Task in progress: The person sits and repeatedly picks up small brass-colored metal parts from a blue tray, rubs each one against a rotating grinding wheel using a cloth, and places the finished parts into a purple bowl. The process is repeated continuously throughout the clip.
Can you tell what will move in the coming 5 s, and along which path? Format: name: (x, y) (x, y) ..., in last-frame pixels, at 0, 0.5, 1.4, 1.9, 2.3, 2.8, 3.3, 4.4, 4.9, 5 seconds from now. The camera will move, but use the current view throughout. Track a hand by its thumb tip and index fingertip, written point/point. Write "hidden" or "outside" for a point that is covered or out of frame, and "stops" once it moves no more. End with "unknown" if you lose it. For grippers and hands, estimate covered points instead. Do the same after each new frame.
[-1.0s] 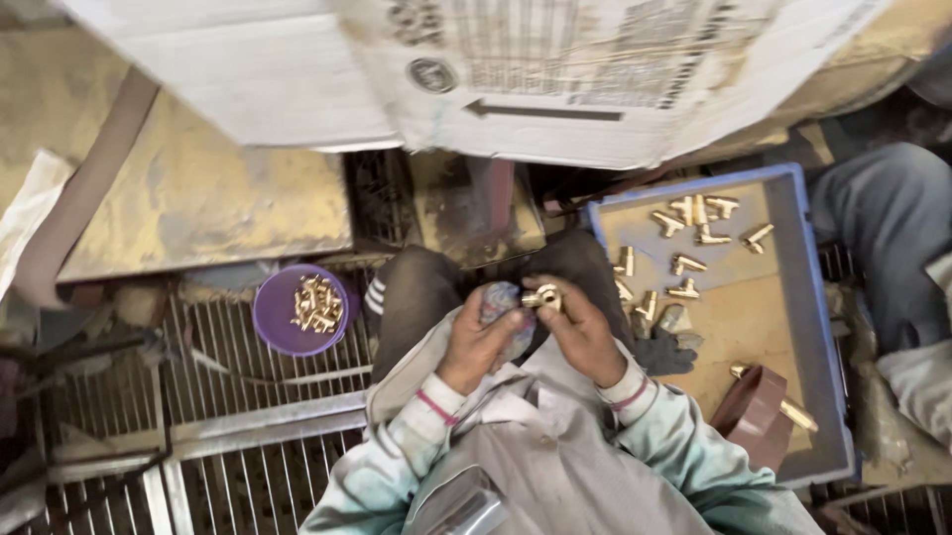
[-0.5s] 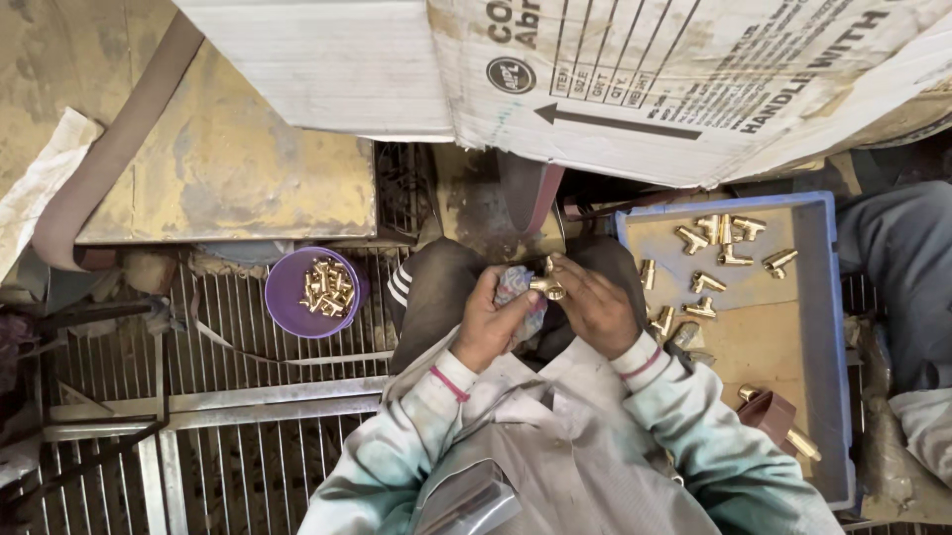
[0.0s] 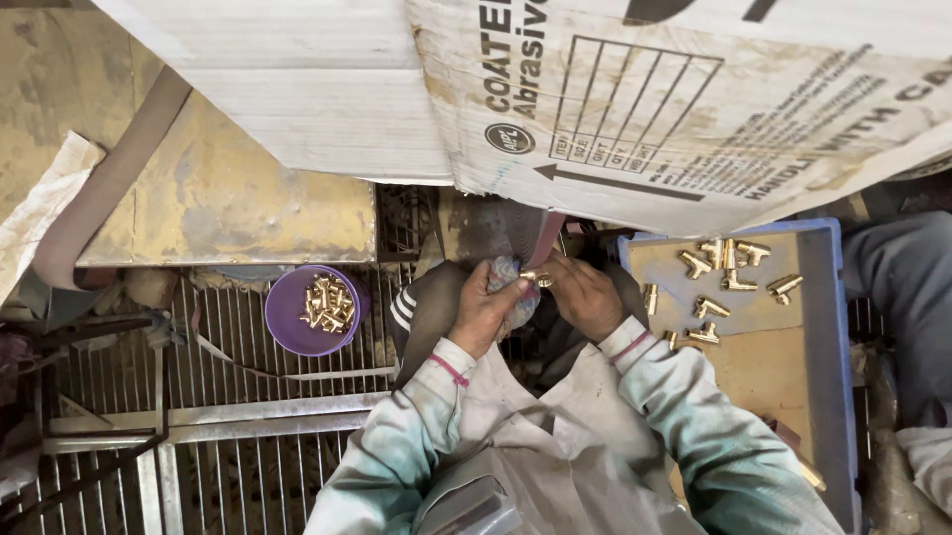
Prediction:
blue-gray cloth: (507, 279) (499, 277) (496, 278) (501, 305) (522, 348) (507, 331) (505, 282) (493, 275) (504, 285) (503, 297)
brass tee fitting: (538, 276) (531, 272) (525, 282) (536, 309) (563, 346) (546, 337) (538, 289) (519, 274) (536, 281) (538, 304)
left hand: (522, 281)/(516, 266) (515, 278)/(507, 269) (512, 276)/(507, 263) (520, 305)/(505, 282) (548, 360)/(534, 326) (528, 340)/(521, 319) (521, 288)/(514, 273) (507, 273)/(502, 257) (521, 287)/(511, 272) (523, 301)/(508, 277)
right hand: (549, 279)/(540, 266) (532, 279)/(537, 263) (531, 267)/(525, 274) (544, 313)/(536, 301) (567, 347)/(569, 328) (568, 342)/(562, 315) (555, 292)/(542, 274) (523, 266)/(526, 249) (544, 264)/(525, 274) (559, 295)/(552, 282)

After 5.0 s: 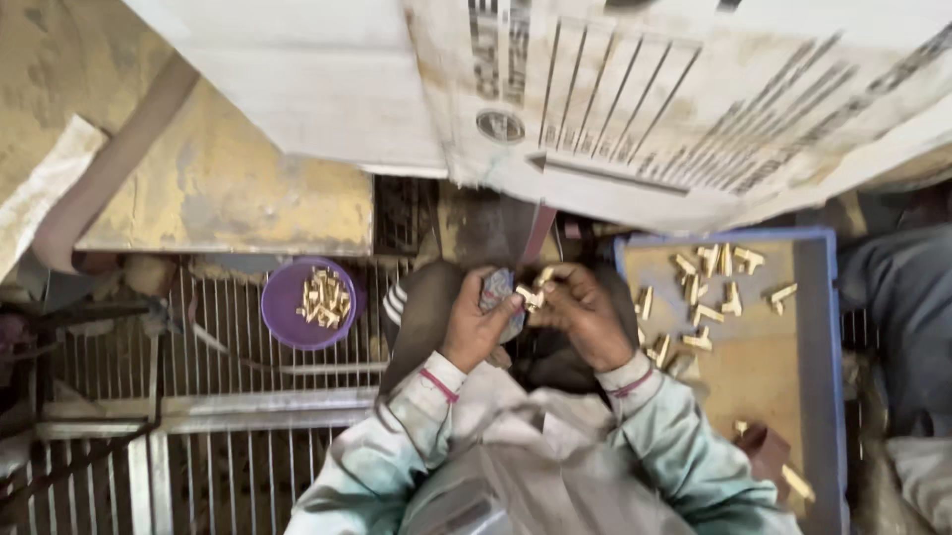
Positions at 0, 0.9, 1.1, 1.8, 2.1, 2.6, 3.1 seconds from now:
blue-gray cloth: (498, 290) (377, 355) (390, 326) (426, 311) (407, 314) (504, 343) (491, 349)
brass tee fitting: (644, 302) (644, 302) (644, 302) (659, 278) (667, 287) (582, 327) (531, 347)
left hand: (518, 294)/(504, 271) (365, 338)/(370, 341) (414, 333)/(399, 313) (447, 318)/(418, 290) (425, 309)/(401, 290) (517, 354)/(514, 334) (512, 359)/(506, 336)
right hand: (553, 289)/(547, 276) (529, 376)/(522, 361) (562, 351)/(555, 338) (654, 282)/(662, 284) (675, 286)/(681, 275) (606, 334)/(599, 312) (537, 365)/(530, 339)

